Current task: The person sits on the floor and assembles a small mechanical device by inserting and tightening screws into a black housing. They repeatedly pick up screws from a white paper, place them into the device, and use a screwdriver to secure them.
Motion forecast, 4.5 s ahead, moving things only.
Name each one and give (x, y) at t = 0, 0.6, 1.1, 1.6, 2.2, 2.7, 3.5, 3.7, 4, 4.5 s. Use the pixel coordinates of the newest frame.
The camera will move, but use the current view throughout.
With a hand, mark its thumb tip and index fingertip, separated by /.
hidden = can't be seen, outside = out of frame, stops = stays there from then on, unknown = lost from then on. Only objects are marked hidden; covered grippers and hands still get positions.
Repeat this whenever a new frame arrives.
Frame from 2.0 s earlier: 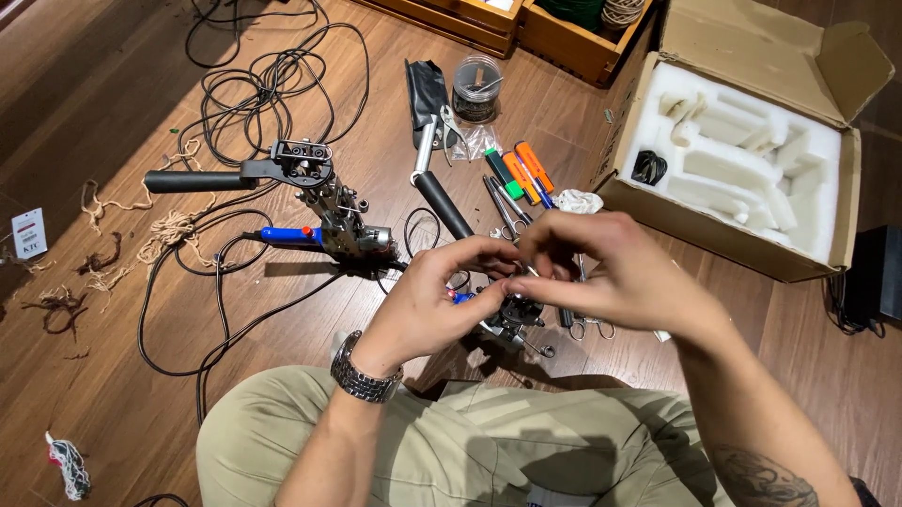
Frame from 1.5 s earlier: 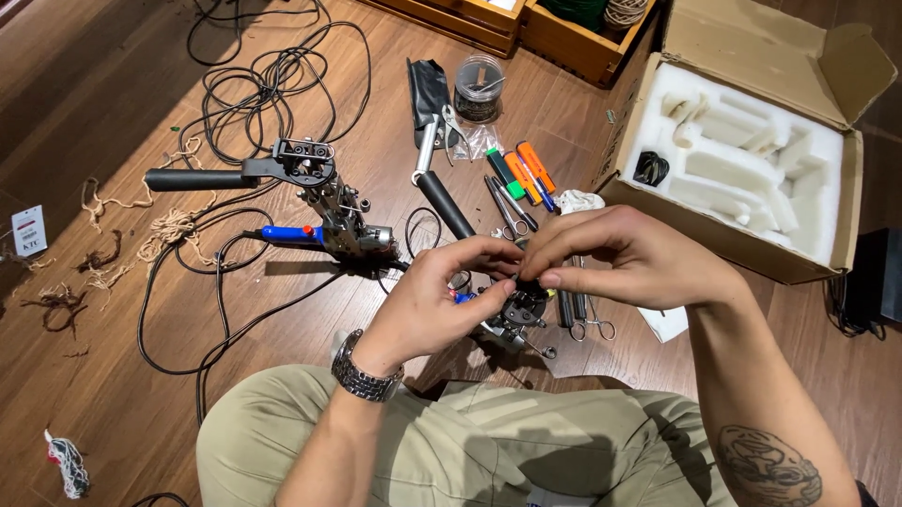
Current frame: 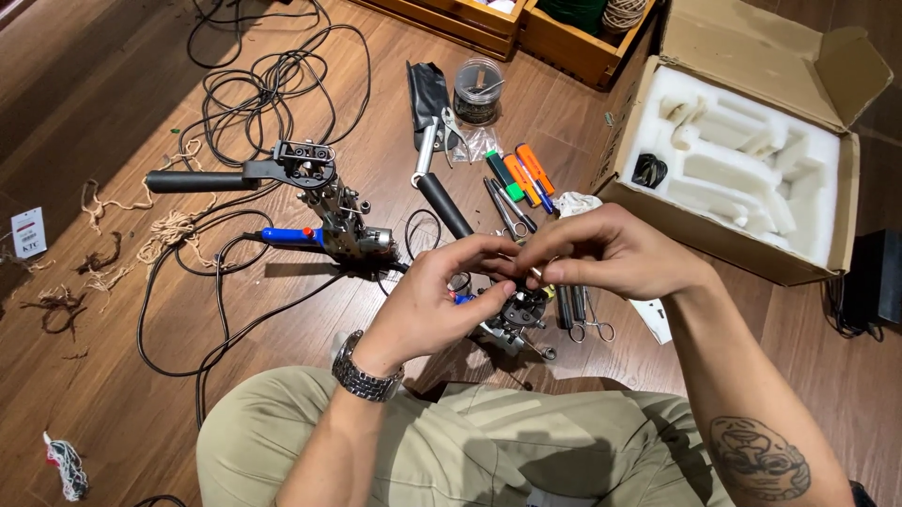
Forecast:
small silver screw: (536, 272) (529, 266) (523, 261) (516, 279) (525, 274) (533, 269) (528, 281) (518, 265) (525, 274) (535, 277)
left hand: (509, 288)/(524, 248) (508, 288)/(523, 248) (507, 287)/(522, 247) (510, 290)/(522, 251) (510, 288)/(522, 248) (510, 290)/(526, 247) (488, 312)/(509, 250) (497, 321)/(512, 254) (509, 327)/(513, 257) (510, 327)/(508, 258)
right hand: (538, 278)/(514, 270) (530, 277)/(512, 277) (523, 277)/(517, 261) (552, 279)/(518, 278) (516, 275)/(529, 273) (536, 275)/(517, 265) (524, 291)/(521, 278) (517, 285)/(512, 258) (531, 278)/(525, 268) (537, 268)/(506, 288)

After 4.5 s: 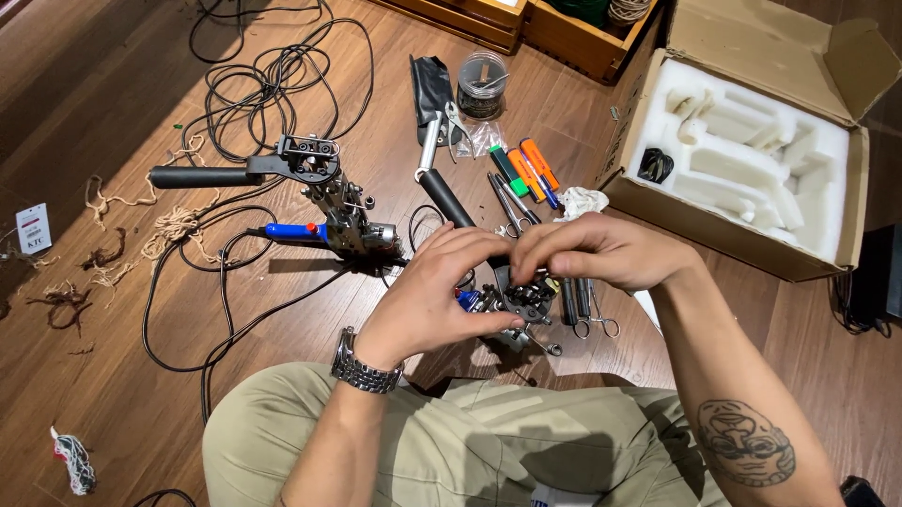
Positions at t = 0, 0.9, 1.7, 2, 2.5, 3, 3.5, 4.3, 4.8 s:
small silver screw: (541, 272) (546, 278) (545, 274) (543, 274) (538, 274) (530, 273) (528, 275) (545, 245) hidden
left hand: (515, 322)/(513, 253) (530, 332)/(517, 269) (541, 331)/(515, 279) (559, 342)/(525, 273) (540, 323)/(519, 267) (539, 323)/(518, 268) (540, 324)/(519, 267) (544, 328)/(524, 267) (546, 330)/(543, 262)
right hand: (543, 263)/(512, 283) (547, 289)/(524, 279) (543, 285)/(527, 268) (541, 281)/(527, 264) (535, 282)/(527, 265) (531, 280)/(524, 262) (530, 279)/(523, 264) (565, 236)/(555, 215) (684, 296)/(678, 279)

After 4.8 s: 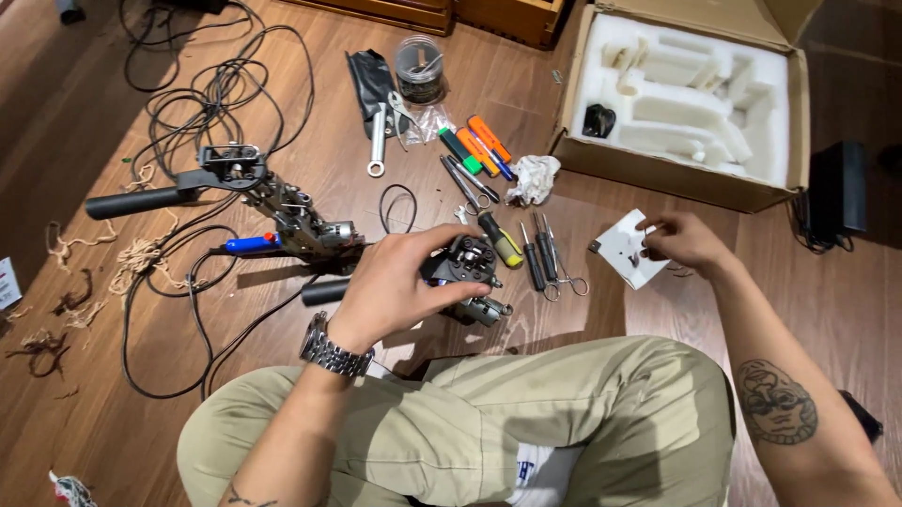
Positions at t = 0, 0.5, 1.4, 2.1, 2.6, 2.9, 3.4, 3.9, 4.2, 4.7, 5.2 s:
U-shaped metal wire foot: (682, 272) (682, 272) (682, 272) (682, 272) (682, 272) (682, 272) (682, 272) (682, 272) (689, 269) (571, 211) (393, 241)
small black metal block: (595, 246) (595, 246) (599, 246) (589, 232) (503, 261) (531, 208) (608, 196) hidden hidden hidden hidden
left hand: (485, 294)/(477, 230) (486, 306)/(482, 243) (449, 296)/(460, 247) (427, 292)/(425, 226) (465, 293)/(468, 236) (382, 238)/(384, 198) (366, 225)/(375, 219) (384, 232)/(387, 225) (386, 233)/(391, 224) (395, 217)/(404, 205) (417, 217)/(412, 186)
right hand: (645, 245)/(639, 229) (629, 266)/(634, 256) (611, 248)/(605, 239) (581, 240)/(580, 224) (506, 277)/(499, 237) (528, 230)/(524, 191) (621, 196)/(609, 194) (723, 220)/(713, 235) (682, 256)/(702, 283) (588, 194)/(580, 201) (463, 245)/(446, 235)

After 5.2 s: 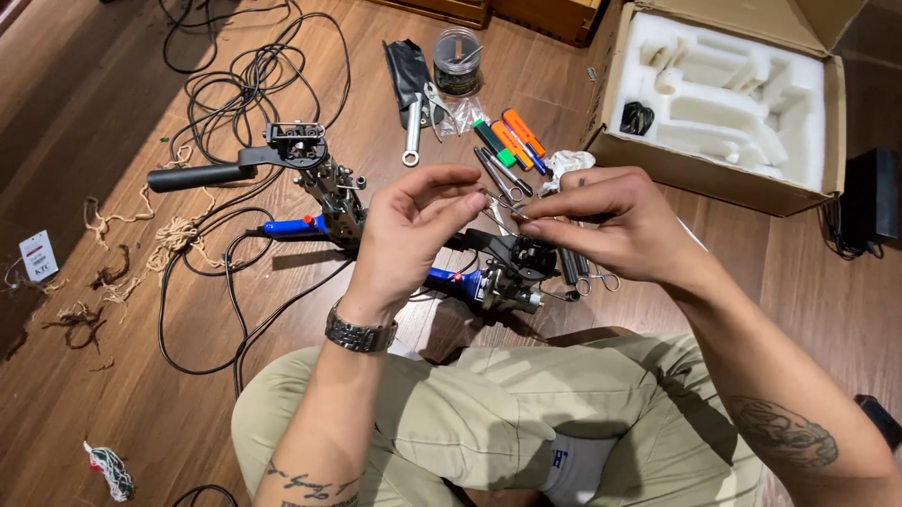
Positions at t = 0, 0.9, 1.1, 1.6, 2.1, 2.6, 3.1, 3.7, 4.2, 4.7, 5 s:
U-shaped metal wire foot: (500, 208) (523, 205) (523, 220) (538, 236) (540, 248) (541, 248) (543, 249) (549, 251) (548, 250) (561, 259) (554, 256)
left hand: (482, 197)/(476, 168) (507, 226)/(529, 179) (514, 236)/(541, 194) (517, 259)/(531, 201) (511, 251)/(531, 228) (509, 251)/(529, 232) (508, 257)/(524, 229) (515, 253)/(538, 230) (519, 254)/(531, 233) (535, 275)/(539, 240) (525, 262)/(532, 240)
right hand: (529, 226)/(514, 215) (537, 221)/(525, 212) (530, 235)/(520, 211) (559, 257)/(557, 233) (565, 264)/(559, 243) (564, 267)/(561, 246) (569, 268)/(565, 248) (573, 269)/(567, 247) (604, 235)/(583, 227) (569, 309)/(574, 312) (513, 346)/(527, 345)

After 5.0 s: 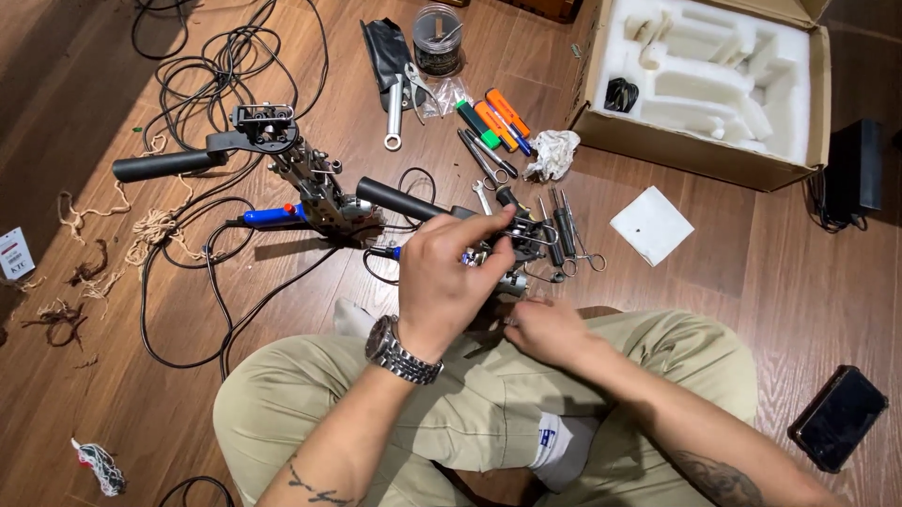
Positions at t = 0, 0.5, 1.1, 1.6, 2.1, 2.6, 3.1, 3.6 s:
U-shaped metal wire foot: (533, 235) (514, 231) (508, 224) (507, 223) hidden hidden hidden hidden
small black metal block: hidden hidden hidden (597, 228) (488, 216) (501, 214) (505, 219) (490, 215)
left hand: (504, 242)/(510, 219) (498, 239)/(508, 217) (498, 242)/(484, 191) (494, 240)/(486, 200) (489, 235)/(472, 193) (497, 238)/(491, 209) (499, 239)/(496, 207) (495, 241)/(481, 199)
right hand: (501, 328)/(515, 328) (490, 315)/(495, 322) (502, 337)/(518, 326) (595, 244)/(588, 212) (488, 231)/(494, 194) (506, 235)/(499, 196) (510, 234)/(513, 201) (490, 232)/(493, 203)

